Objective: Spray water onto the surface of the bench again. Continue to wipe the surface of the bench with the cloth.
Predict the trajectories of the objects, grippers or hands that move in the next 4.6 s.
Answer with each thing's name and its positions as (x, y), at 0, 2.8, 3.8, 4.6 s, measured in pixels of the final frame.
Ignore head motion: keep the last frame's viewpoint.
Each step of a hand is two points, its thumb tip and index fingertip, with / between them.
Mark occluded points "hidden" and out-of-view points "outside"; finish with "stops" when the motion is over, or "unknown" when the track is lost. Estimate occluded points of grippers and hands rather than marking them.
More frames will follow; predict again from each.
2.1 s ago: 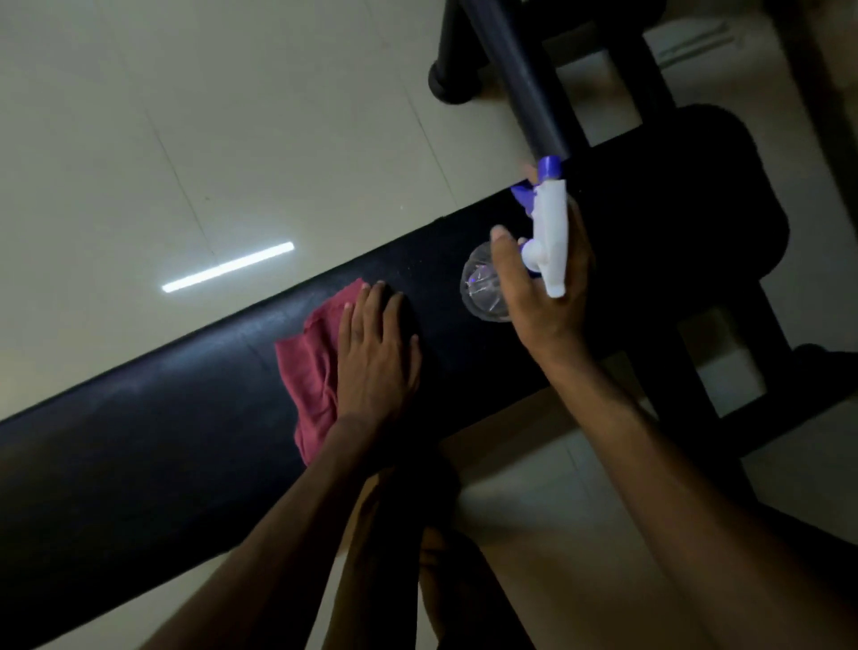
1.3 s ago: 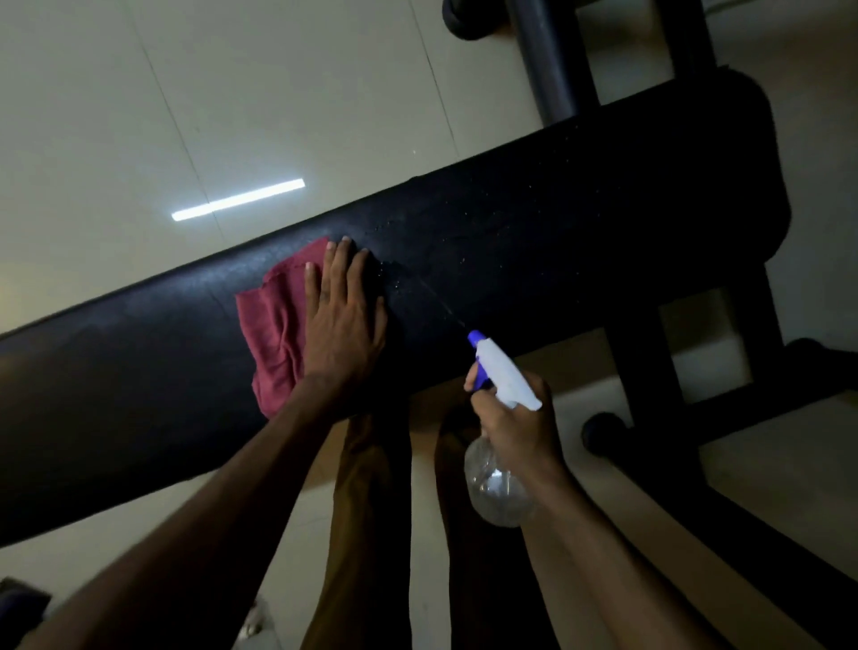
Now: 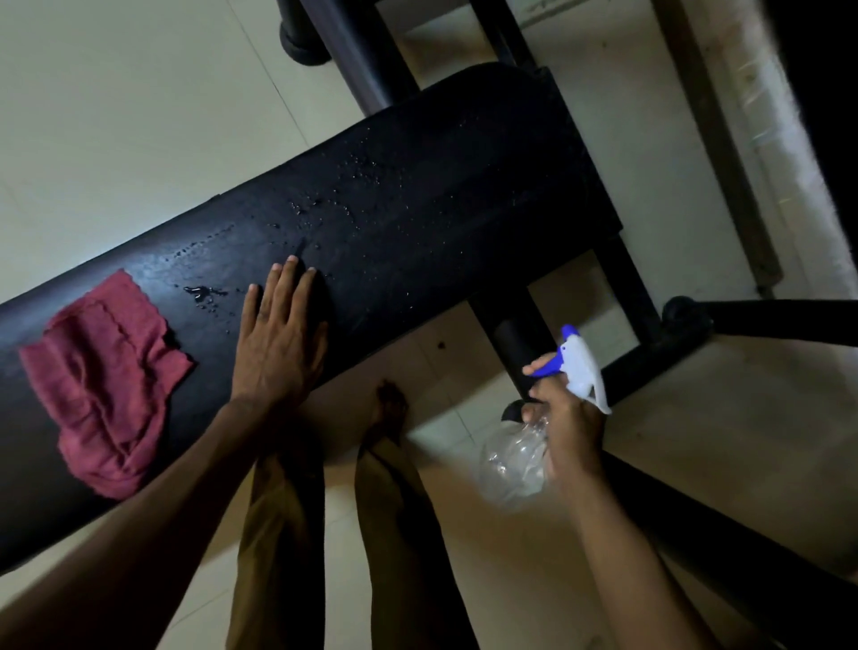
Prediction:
clear spray bottle with white and blue trigger: (544, 426) outside outside outside
pink cloth: (107, 382) (107, 382) (295, 277) (181, 241)
left hand: (320, 323)/(302, 269) (89, 552)/(87, 501) (159, 372)/(135, 349) (149, 365)/(91, 322)
right hand: (534, 389)/(526, 373) outside (291, 284)/(294, 222) (146, 268)/(151, 213)

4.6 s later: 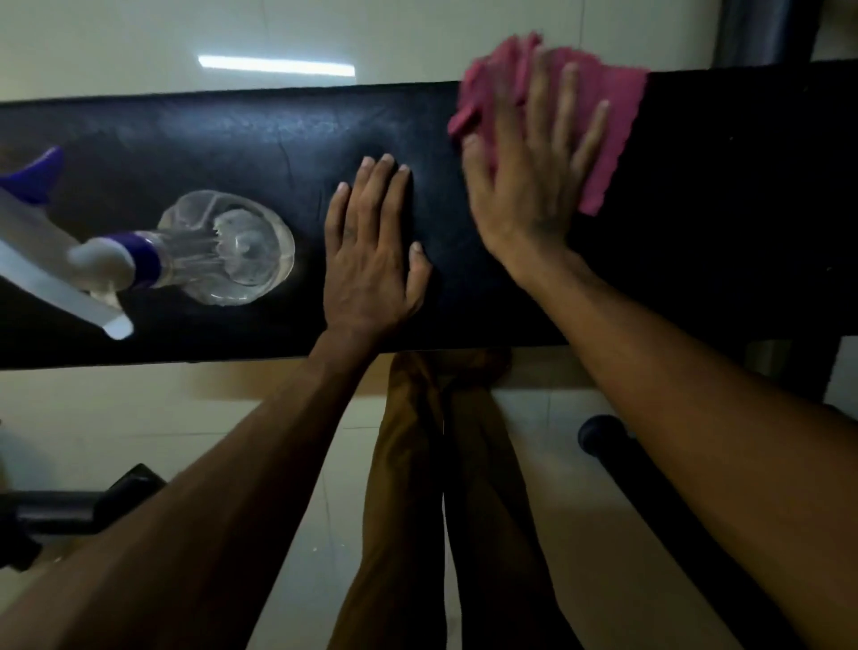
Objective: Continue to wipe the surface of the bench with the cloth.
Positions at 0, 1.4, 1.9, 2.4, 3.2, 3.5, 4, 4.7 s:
pink cloth: (550, 121) (706, 119) (736, 116) (793, 98) outside outside outside outside
left hand: (411, 239)/(387, 164) (413, 242)/(391, 168) (426, 228)/(398, 167) (621, 204)/(629, 130) (669, 203)/(662, 133) (668, 202)/(662, 132) (657, 198)/(654, 130) (661, 205)/(659, 133)
right hand: (471, 130)/(506, 61) (666, 111)/(711, 67) (730, 119)/(774, 66) (823, 67)/(828, 51) outside (811, 268)/outside (767, 256)/(787, 201) outside

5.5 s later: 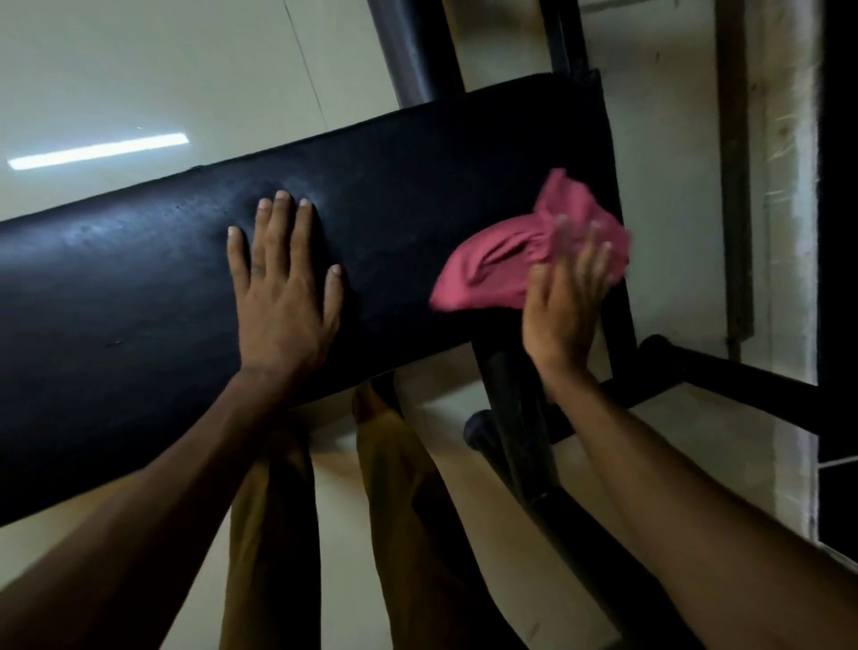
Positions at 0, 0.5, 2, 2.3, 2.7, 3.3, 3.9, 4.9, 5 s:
pink cloth: (534, 252) (411, 304) (385, 299) (487, 267) (380, 297) (268, 290) (162, 256) (147, 325) (145, 318)
left hand: (331, 261)/(294, 199) (314, 262)/(301, 204) (310, 282)/(300, 212) (305, 286)/(296, 212) (273, 288)/(250, 229) (87, 380)/(31, 324) (66, 387)/(24, 324) (210, 355)/(160, 300) (211, 343)/(161, 287)
right hand: (543, 264)/(570, 224) (382, 334)/(432, 305) (384, 354)/(331, 313) (490, 341)/(460, 254) (354, 389)/(340, 284) (206, 338)/(229, 264) (116, 319)/(139, 234) (311, 297)/(308, 234) (308, 294)/(303, 235)

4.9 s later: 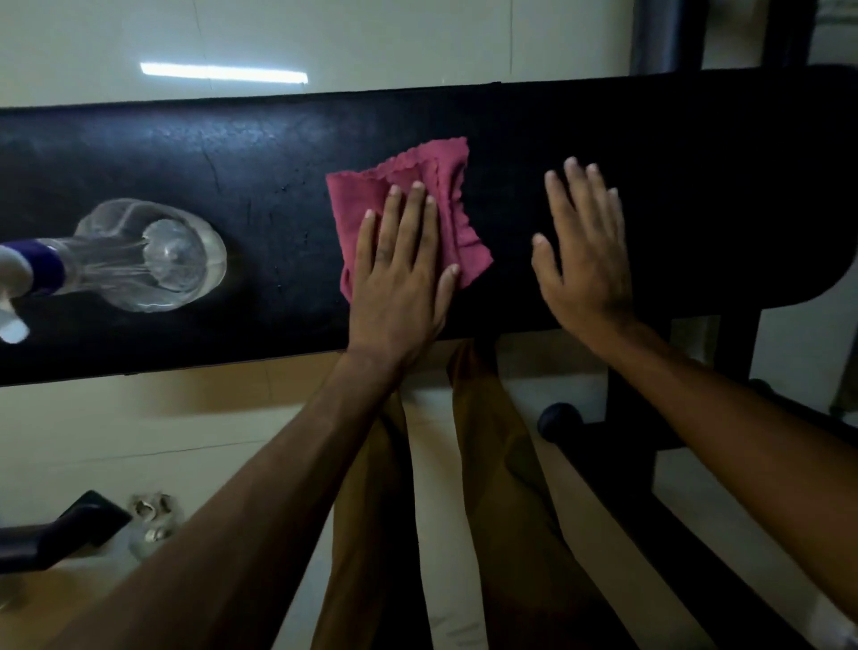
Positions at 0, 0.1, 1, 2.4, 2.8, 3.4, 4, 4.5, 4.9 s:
pink cloth: (406, 218) (404, 212) (363, 183) (396, 208) (336, 271) (262, 307) (358, 252) (381, 214) (371, 215)
left hand: (450, 261)/(422, 198) (451, 250)/(424, 187) (422, 230)/(389, 168) (411, 257)/(422, 199) (353, 324)/(335, 269) (279, 318)/(225, 310) (391, 289)/(378, 216) (344, 255)/(312, 241) (320, 254)/(310, 259)
right hand: (543, 232)/(564, 171) (538, 229)/(555, 171) (511, 222)/(544, 168) (522, 219)/(550, 166) (520, 217)/(547, 165) (520, 220)/(548, 163) (520, 221)/(548, 161) (462, 200)/(471, 143) (405, 213)/(432, 137)

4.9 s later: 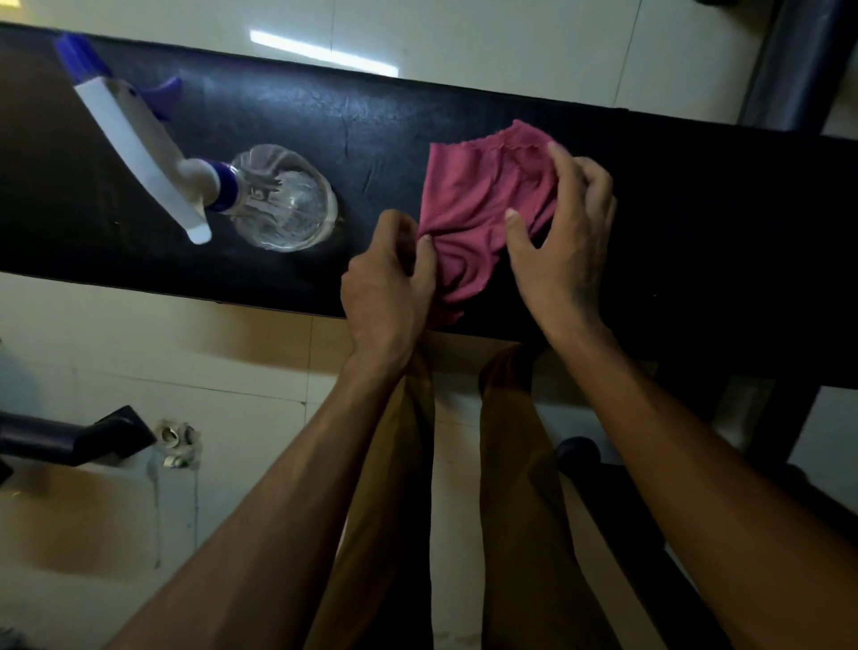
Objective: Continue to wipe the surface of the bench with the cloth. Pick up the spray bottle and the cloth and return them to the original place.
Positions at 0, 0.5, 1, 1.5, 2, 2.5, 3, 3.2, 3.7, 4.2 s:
pink cloth: (483, 208) (470, 201) (490, 283) (465, 257) (462, 241) (451, 240) (457, 240) (487, 232) (450, 239) (454, 262)
left hand: (429, 233)/(417, 236) (432, 207)/(422, 211) (441, 223)/(438, 210) (408, 201)/(383, 182) (427, 241)/(406, 182) (404, 228)/(351, 148) (414, 233)/(357, 166) (449, 237)/(388, 167) (315, 280)/(299, 268) (256, 190)/(145, 96)
right hand: (513, 213)/(557, 148) (471, 279)/(486, 204) (517, 319)/(530, 289) (538, 217)/(527, 200) (509, 272)/(511, 235) (482, 218)/(497, 222) (500, 220)/(510, 236) (542, 183)/(553, 187) (447, 237)/(472, 194) (434, 257)/(438, 218)

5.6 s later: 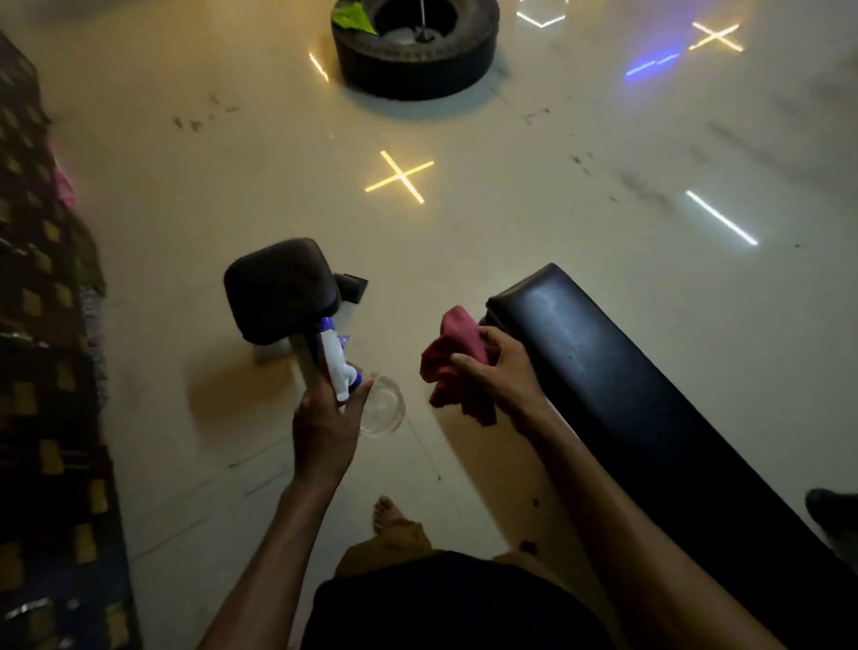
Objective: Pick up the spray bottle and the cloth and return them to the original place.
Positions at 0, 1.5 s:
clear spray bottle with white and blue trigger: (357, 383) (248, 268)
pink cloth: (457, 365) (303, 271)
left hand: (366, 382)/(341, 371) (244, 263)/(229, 258)
right hand: (454, 357)/(465, 335) (302, 303)/(291, 279)

